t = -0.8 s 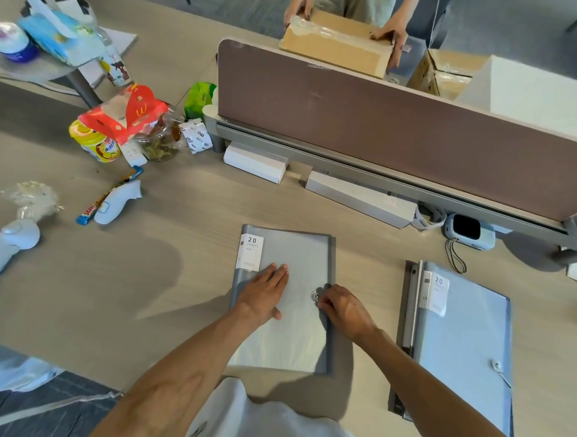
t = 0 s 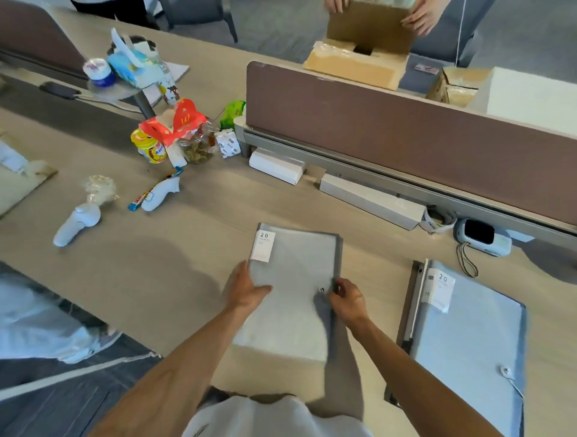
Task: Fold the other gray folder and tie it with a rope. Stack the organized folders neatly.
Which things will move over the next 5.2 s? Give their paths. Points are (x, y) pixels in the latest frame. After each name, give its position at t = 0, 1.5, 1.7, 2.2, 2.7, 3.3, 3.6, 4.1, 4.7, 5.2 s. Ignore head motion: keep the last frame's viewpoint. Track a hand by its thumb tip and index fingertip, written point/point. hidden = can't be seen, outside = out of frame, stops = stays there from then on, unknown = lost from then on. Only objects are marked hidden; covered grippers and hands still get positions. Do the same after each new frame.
gray folder with white label: (290, 293) (453, 353) (462, 359) (454, 345) (417, 254) (388, 250) (393, 252) (422, 258) (549, 359) (567, 360)
stack of blue-gray and black folders: (464, 347) (464, 347) (465, 364) (465, 361) (430, 241) (401, 233) (406, 236) (435, 248) (557, 367) (573, 364)
left hand: (274, 289)/(244, 264) (446, 329)/(410, 321) (454, 329)/(431, 321) (469, 321)/(451, 311) (380, 249)/(374, 213) (369, 227)/(361, 183) (372, 234)/(363, 181) (389, 248)/(376, 212) (539, 327)/(502, 281) (556, 325)/(506, 289)
right hand: (328, 293)/(331, 285) (504, 363)/(512, 373) (512, 360)/(513, 368) (513, 340)/(502, 358) (476, 262)/(498, 256) (431, 245)/(468, 239) (433, 255)/(476, 240) (450, 277)/(487, 278) outside outside

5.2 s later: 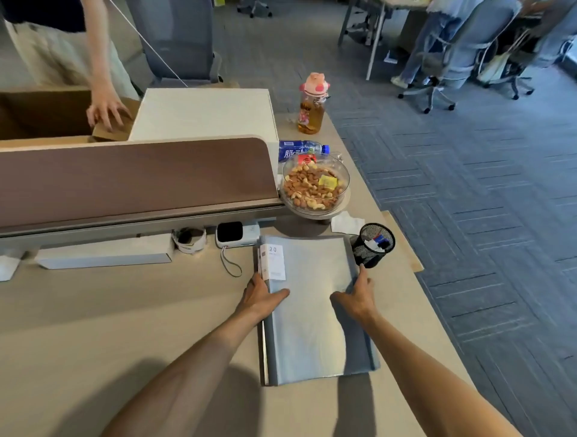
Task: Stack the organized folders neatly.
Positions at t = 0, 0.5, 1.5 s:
gray folder with white label: (316, 308) (317, 299) (322, 298)
stack of blue-gray and black folders: (314, 312) (315, 302) (320, 301)
left hand: (289, 289)/(259, 274) (291, 281)/(266, 273) (289, 270)/(263, 260)
right hand: (333, 296)/(358, 264) (335, 282)/(348, 278) (348, 280)/(353, 274)

